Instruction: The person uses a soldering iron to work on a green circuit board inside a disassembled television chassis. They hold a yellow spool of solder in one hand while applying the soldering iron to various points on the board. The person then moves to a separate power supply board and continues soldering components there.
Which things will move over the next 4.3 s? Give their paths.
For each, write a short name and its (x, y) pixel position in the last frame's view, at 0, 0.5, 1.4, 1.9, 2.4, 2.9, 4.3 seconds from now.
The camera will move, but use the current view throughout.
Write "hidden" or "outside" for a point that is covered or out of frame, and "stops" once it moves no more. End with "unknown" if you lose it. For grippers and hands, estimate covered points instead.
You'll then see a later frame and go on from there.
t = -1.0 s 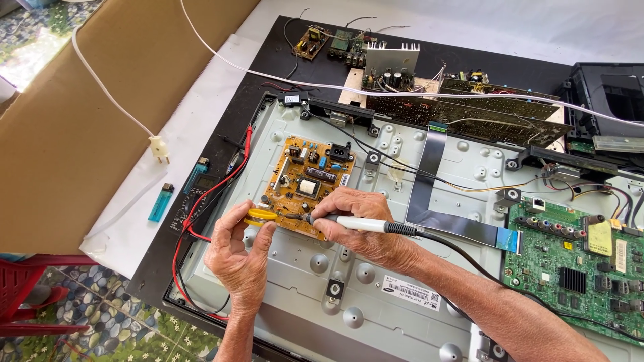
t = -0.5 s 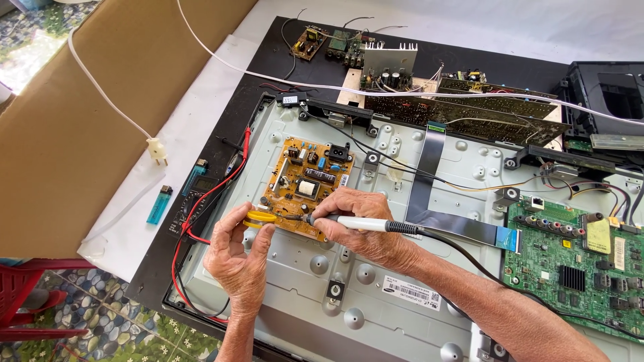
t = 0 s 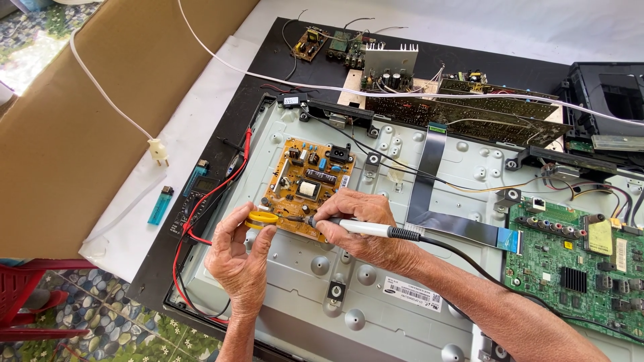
white soldering iron: (358, 227) (359, 229) (356, 229) (349, 242) (351, 239) stops

